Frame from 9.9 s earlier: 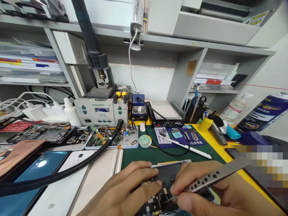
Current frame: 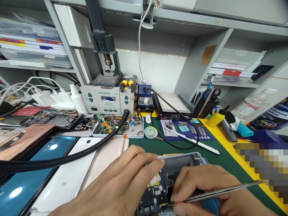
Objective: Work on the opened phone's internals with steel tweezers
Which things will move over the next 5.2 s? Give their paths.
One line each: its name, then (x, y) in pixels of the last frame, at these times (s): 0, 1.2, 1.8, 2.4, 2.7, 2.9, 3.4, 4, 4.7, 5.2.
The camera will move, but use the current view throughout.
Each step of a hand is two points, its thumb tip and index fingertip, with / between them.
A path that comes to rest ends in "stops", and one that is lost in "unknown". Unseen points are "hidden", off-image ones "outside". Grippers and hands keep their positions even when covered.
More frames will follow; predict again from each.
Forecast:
steel tweezers: hidden (208, 185) (207, 179) (205, 177) (204, 170) (203, 169) (201, 167) (202, 167) (203, 170) (201, 166)
left hand: (150, 198)/(167, 162) (143, 197)/(164, 168) (138, 194)/(161, 167) (147, 196)/(165, 166) (150, 200)/(166, 168) (152, 201)/(165, 170) (151, 200)/(165, 169) (152, 206)/(166, 171) (143, 204)/(164, 168) (142, 200)/(164, 168)

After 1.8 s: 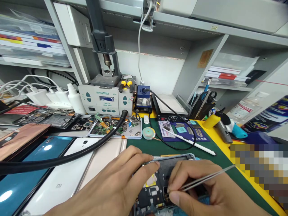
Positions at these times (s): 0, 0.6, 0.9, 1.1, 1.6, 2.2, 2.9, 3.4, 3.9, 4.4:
steel tweezers: (202, 179) (201, 177) (200, 170) (199, 169) (197, 168) (198, 167) (199, 171) (197, 167) (200, 173) (196, 174)
left hand: (135, 195)/(159, 168) (144, 197)/(162, 167) (146, 201)/(164, 168) (149, 202)/(162, 171) (147, 201)/(163, 170) (149, 207)/(163, 172) (140, 205)/(161, 168) (139, 201)/(161, 169) (134, 197)/(161, 168) (139, 186)/(160, 187)
right hand: (170, 193)/(175, 200) (169, 191)/(174, 198) (167, 188)/(178, 195) (168, 187)/(179, 193) (169, 183)/(181, 192) (169, 185)/(181, 192) (168, 185)/(177, 195) (169, 181)/(181, 191) (156, 187)/(164, 181) (169, 191)/(176, 200)

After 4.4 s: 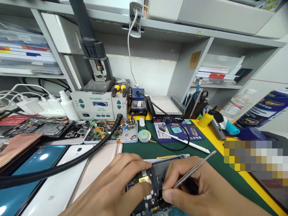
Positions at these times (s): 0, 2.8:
left hand: (133, 191)/(154, 191) (145, 196)/(154, 191)

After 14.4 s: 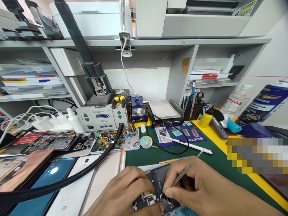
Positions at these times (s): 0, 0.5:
steel tweezers: (183, 173) (195, 179)
right hand: (167, 189)/(169, 198) (176, 193)/(170, 200)

